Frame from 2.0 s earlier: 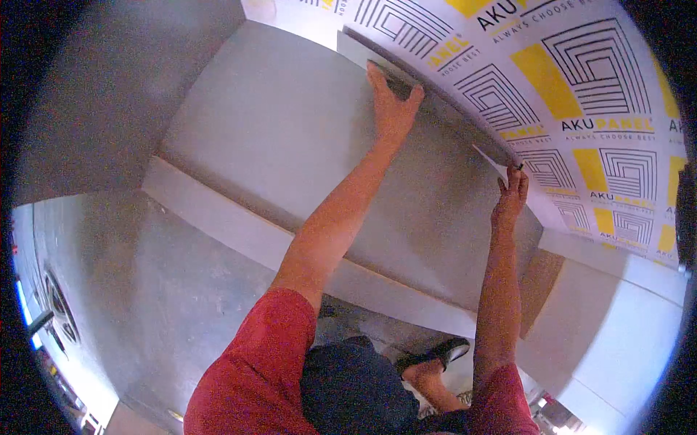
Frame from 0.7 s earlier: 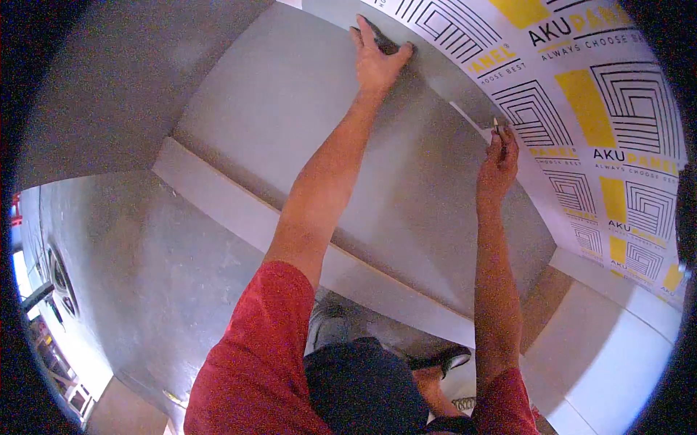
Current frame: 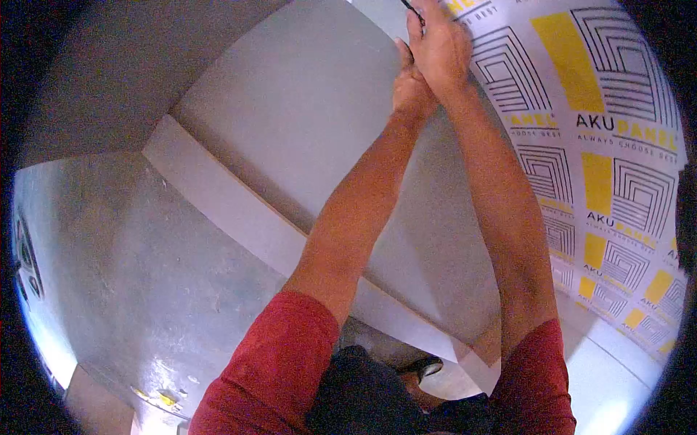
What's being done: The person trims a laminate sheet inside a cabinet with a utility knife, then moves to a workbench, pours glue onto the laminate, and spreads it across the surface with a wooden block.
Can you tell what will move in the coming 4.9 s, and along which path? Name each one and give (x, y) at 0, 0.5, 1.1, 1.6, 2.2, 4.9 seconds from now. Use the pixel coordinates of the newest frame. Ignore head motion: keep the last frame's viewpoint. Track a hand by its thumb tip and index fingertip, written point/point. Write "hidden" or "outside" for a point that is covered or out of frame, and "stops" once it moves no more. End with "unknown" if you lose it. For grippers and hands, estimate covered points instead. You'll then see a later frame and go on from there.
notched grey laminate sheet: (394, 24) (380, 16) (457, 88) (452, 86) (417, 142) hidden
small black pencil-like tool: (414, 11) outside (492, 123) (490, 264) (505, 297) hidden
left hand: (444, 77)/(439, 43) (448, 73)/(421, 44) (456, 86)/(413, 30) (453, 52)/(391, 31) (397, 153)/(377, 124) unknown
right hand: (408, 13)/(418, 7) outside (484, 123)/(495, 122) (488, 266)/(493, 261) (499, 305)/(498, 298) unknown

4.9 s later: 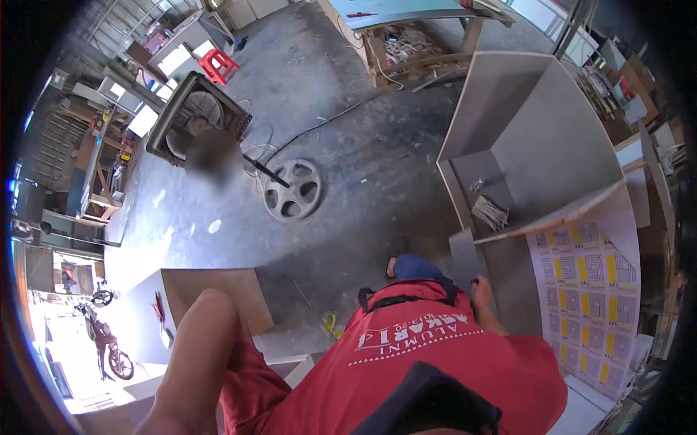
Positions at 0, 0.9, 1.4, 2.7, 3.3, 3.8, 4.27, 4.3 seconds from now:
notched grey laminate sheet: (466, 261) (372, 31) (348, 6) outside (323, 7) (332, 15) (343, 14) (343, 15)
long dark brown laminate strip: (419, 15) (419, 15) (419, 15) (421, 7) outside outside (387, 13) (388, 12)
right hand: (472, 269)/(473, 266) (337, 25)/(344, 11) (406, 44)/(409, 47) outside outside outside (386, 3)/outside (387, 3)/outside

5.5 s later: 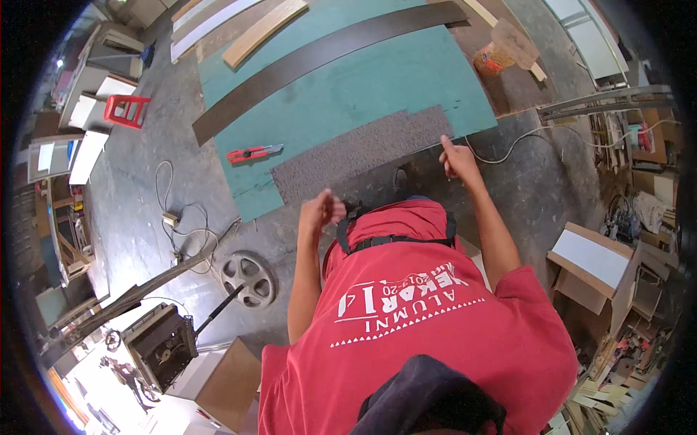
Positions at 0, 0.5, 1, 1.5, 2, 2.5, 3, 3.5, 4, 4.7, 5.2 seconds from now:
notched grey laminate sheet: (365, 152) (370, 146) (365, 147) (365, 148) (362, 135) (371, 145) (388, 130) (397, 149) (397, 146) (414, 87) (395, 148)
left hand: (326, 192)/(333, 200) (372, 179)/(352, 141) (369, 180)/(355, 141) (301, 204)/(294, 176) (262, 171)/(254, 152) (249, 152)/(248, 146) (287, 174)/(287, 161) (312, 196)/(311, 178) (298, 188)/(294, 172) (356, 209)/(359, 188) (344, 183)/(323, 156)
right hand: (443, 139)/(445, 157) (402, 136)/(404, 110) (408, 147)/(409, 121) (435, 149)/(433, 116) (454, 113)/(455, 105) (459, 103)/(458, 100) (487, 114)/(487, 106) (480, 144)/(481, 135) (486, 135)/(488, 126) (437, 82)/(430, 68) (415, 133)/(406, 119)

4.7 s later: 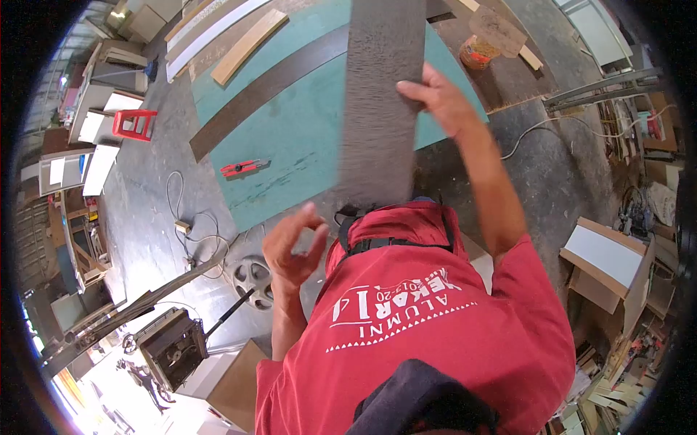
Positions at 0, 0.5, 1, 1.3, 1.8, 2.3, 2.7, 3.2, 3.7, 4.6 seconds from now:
notched grey laminate sheet: (381, 92) (377, 154) (380, 154) (380, 149) (379, 141) (375, 144) (371, 145) (364, 148) (361, 152) hidden
left hand: (318, 224)/(314, 206) (323, 195)/(298, 170) (342, 197)/(331, 162) (341, 193)/(331, 159) unknown
right hand: (399, 85)/(394, 70) (395, 138)/(385, 124) (421, 161)/(407, 132) (422, 156)/(409, 131) (421, 151)/(409, 131) (420, 152)/(408, 131) (467, 87)/(474, 75) (415, 152)/(399, 120) (421, 155)/(400, 129) unknown

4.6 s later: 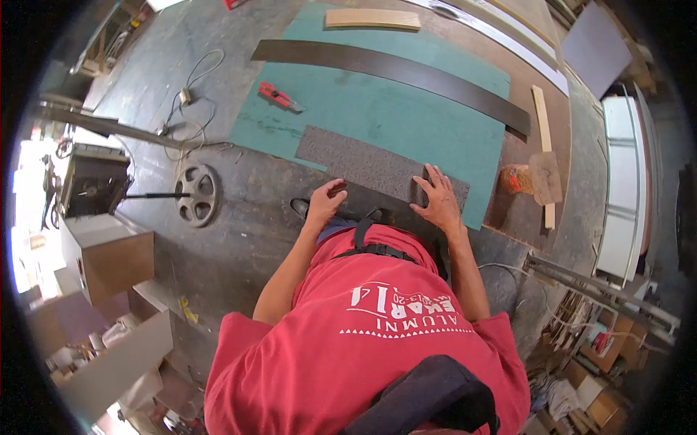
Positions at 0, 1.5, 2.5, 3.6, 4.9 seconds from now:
notched grey laminate sheet: hidden (517, 225) (517, 225) (517, 225) (380, 167)
orange glue bottle: (515, 179) (424, 189) (374, 181) (407, 165) (387, 115)
flat wooden glue spreader: (544, 178) (503, 164) (519, 226) (482, 207) (394, 211)
left hand: (345, 193)/(344, 181) (457, 198)/(458, 143) (379, 193)/(387, 159) (399, 186)/(427, 152) (364, 190)/(378, 170)

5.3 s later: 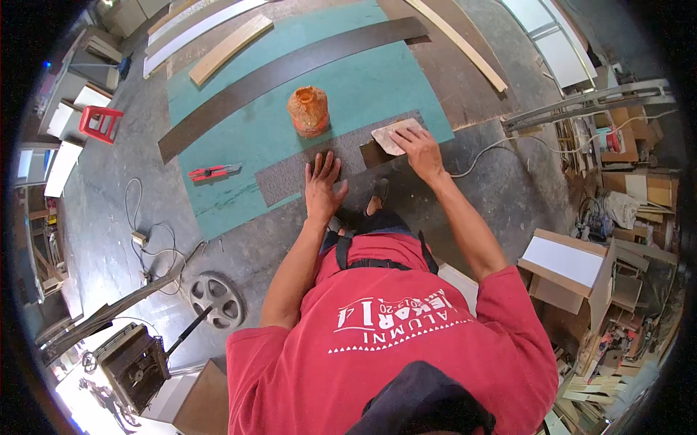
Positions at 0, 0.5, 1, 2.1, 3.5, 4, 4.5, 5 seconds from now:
notched grey laminate sheet: (344, 156) (347, 153) (349, 151) (348, 150) (362, 148) (353, 148) (346, 152) (334, 158)
flat wooden glue spreader: (396, 136) (393, 134) (407, 135) (406, 180) (413, 139) (422, 140) (383, 152) (368, 142)
left hand: (343, 182)/(338, 160) (343, 182)/(339, 159) (341, 182)/(338, 160) (340, 182)/(338, 160) (341, 181)/(340, 160) (340, 182)/(339, 159) (340, 182)/(338, 160) (308, 195)/(294, 169)
right hand: (406, 143)/(394, 131) (404, 143)/(393, 133) (417, 144)/(407, 131) (424, 183)/(409, 171) (409, 146)/(416, 137) (418, 151)/(423, 139) (397, 164)/(389, 154) (380, 150)/(366, 140)

